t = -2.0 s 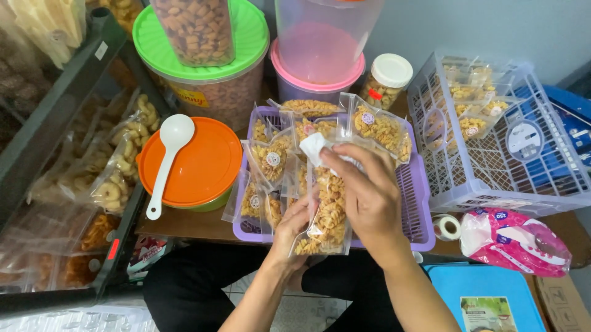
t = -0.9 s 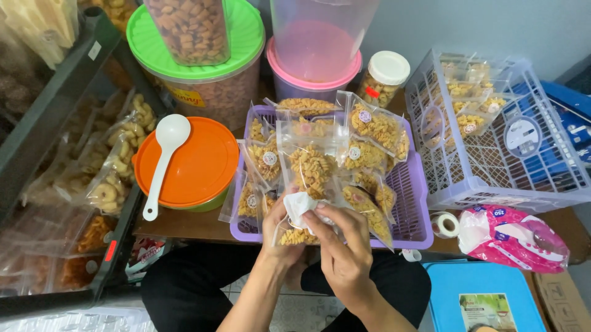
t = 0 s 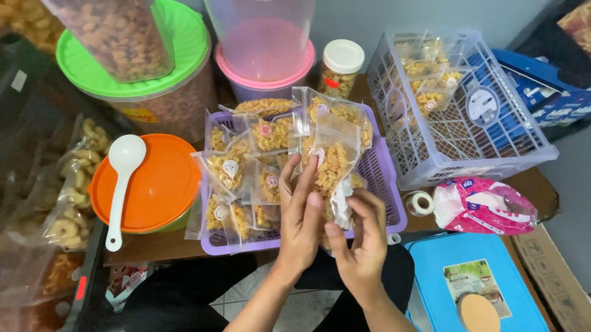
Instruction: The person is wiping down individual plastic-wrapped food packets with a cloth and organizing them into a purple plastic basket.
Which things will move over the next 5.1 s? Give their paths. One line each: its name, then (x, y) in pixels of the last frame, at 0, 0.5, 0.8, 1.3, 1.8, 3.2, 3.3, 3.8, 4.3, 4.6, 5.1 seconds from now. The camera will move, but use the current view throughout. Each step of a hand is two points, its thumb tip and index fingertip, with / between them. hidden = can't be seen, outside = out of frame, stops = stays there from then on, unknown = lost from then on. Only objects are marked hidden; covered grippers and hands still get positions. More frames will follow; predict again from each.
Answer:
white wiping tissue: (343, 201) (439, 195) (488, 187) (539, 141) (479, 141) (450, 144) (459, 142) (477, 115) (409, 165) (388, 183) (378, 185)
clear packet of spiral snacks: (331, 171) (420, 164) (464, 157) (505, 101) (455, 112) (424, 123) (433, 121) stops
left hand: (314, 196)/(314, 161) (392, 171)/(394, 141) (437, 158)/(422, 114) (468, 102)/(489, 82) (448, 98)/(445, 95) (423, 112)/(420, 100) (426, 109)/(423, 95) (443, 100)/(434, 87) (367, 172)/(369, 166) (346, 196)/(356, 188) (353, 193)/(356, 194)
right hand: (333, 224)/(346, 201) (429, 188)/(442, 188) (477, 170)/(490, 167) (520, 109)/(516, 117) (468, 113)/(469, 113) (440, 130)/(442, 126) (449, 126)/(451, 122) (478, 99)/(480, 91) (408, 150)/(408, 136) (390, 168)/(389, 157) (382, 172)/(384, 163)

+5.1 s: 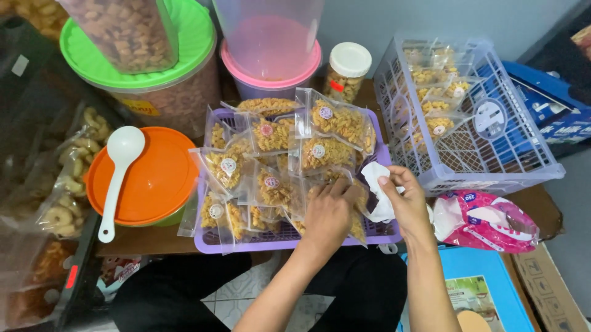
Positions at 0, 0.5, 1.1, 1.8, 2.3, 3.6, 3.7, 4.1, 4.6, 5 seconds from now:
white wiping tissue: (379, 191) (346, 178) (318, 165) (304, 186) (298, 177) (293, 214) (285, 219) (288, 222) (323, 219) (311, 236)
clear packet of spiral snacks: (346, 217) (333, 181) (305, 170) (296, 177) (301, 186) (272, 178) (269, 177) (267, 178) (272, 184) (280, 185)
left hand: (353, 197)/(356, 199) (311, 179)/(320, 147) (310, 187)/(299, 146) (283, 166)/(287, 151) (280, 181)/(288, 165) (242, 171)/(256, 147) (240, 171)/(255, 146) (237, 172)/(252, 147) (239, 172)/(238, 172) (260, 179)/(258, 153)
right hand: (384, 178)/(387, 169) (351, 185)/(345, 167) (331, 185)/(316, 158) (306, 205)/(304, 161) (293, 200)/(298, 169) (293, 230)/(298, 207) (284, 240)/(287, 219) (289, 242)/(295, 218) (335, 225)/(335, 204) (322, 242)/(320, 218)

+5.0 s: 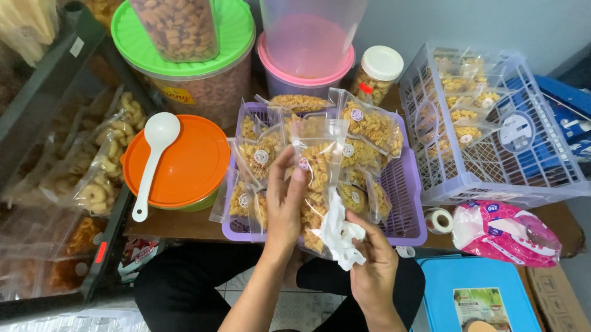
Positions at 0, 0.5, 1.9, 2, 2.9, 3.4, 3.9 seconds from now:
white wiping tissue: (340, 232) (333, 218) (305, 177) (311, 174) (305, 223) (285, 227) (323, 220)
clear packet of spiral snacks: (316, 180) (319, 193) (319, 195) (317, 195) (286, 173) (290, 170) (306, 174)
left hand: (300, 172)/(294, 147) (303, 181)/(327, 172) (306, 188)/(324, 182) (305, 190)/(324, 180) (265, 169)/(291, 159) (268, 169)/(297, 165) (290, 179)/(306, 169)
right hand: (351, 239)/(349, 215) (342, 225)/(343, 199) (318, 187)/(313, 160) (327, 183)/(322, 156) (312, 239)/(309, 217) (297, 244)/(285, 230) (335, 227)/(331, 214)

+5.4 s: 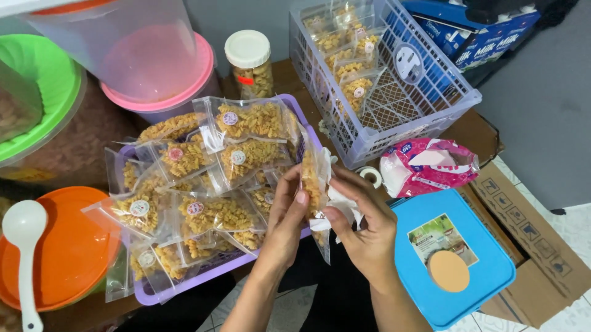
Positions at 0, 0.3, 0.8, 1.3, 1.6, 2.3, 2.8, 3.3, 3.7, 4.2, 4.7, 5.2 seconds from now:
white wiping tissue: (338, 207) (376, 195) (434, 134) (417, 89) (399, 95) (388, 105) (390, 106) (386, 106) (390, 108) (402, 84) (370, 120) (307, 192)
clear packet of spiral snacks: (315, 184) (349, 169) (409, 105) (388, 80) (370, 91) (362, 102) stops
left hand: (305, 194)/(309, 166) (351, 183)/(332, 151) (373, 106)/(376, 95) (367, 74)/(366, 76) (352, 89)/(347, 89) (345, 101)/(340, 95) (345, 102)/(340, 99) (349, 104)/(341, 91) (353, 103)/(342, 93) (355, 102)/(342, 89) (338, 137)/(325, 121) (276, 215)/(258, 206)
right hand: (326, 208)/(331, 181) (370, 188)/(373, 172) (430, 114)/(435, 109) (410, 75)/(408, 72) (389, 87)/(388, 82) (372, 96)/(374, 92) (377, 100)/(376, 97) (374, 103)/(374, 100) (379, 107)/(378, 104) (400, 88)/(400, 82) (375, 108)/(375, 98) (309, 180)/(306, 172)

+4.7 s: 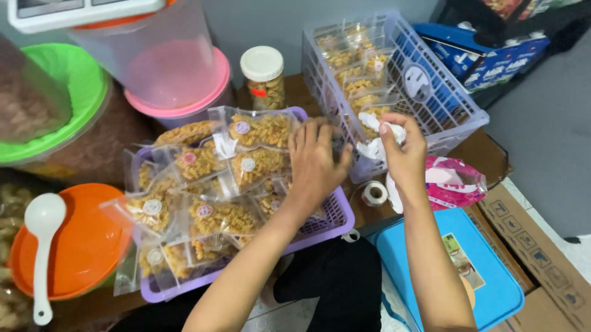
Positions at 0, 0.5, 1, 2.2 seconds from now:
white wiping tissue: (380, 136) (315, 203) (321, 203) (250, 233)
left hand: (348, 151)/(336, 136) (284, 223)/(267, 213) (298, 225)/(288, 220) (200, 232)/(192, 215)
right hand: (384, 125)/(385, 115) (317, 192)/(315, 183) (327, 192)/(324, 183) (237, 223)/(249, 205)

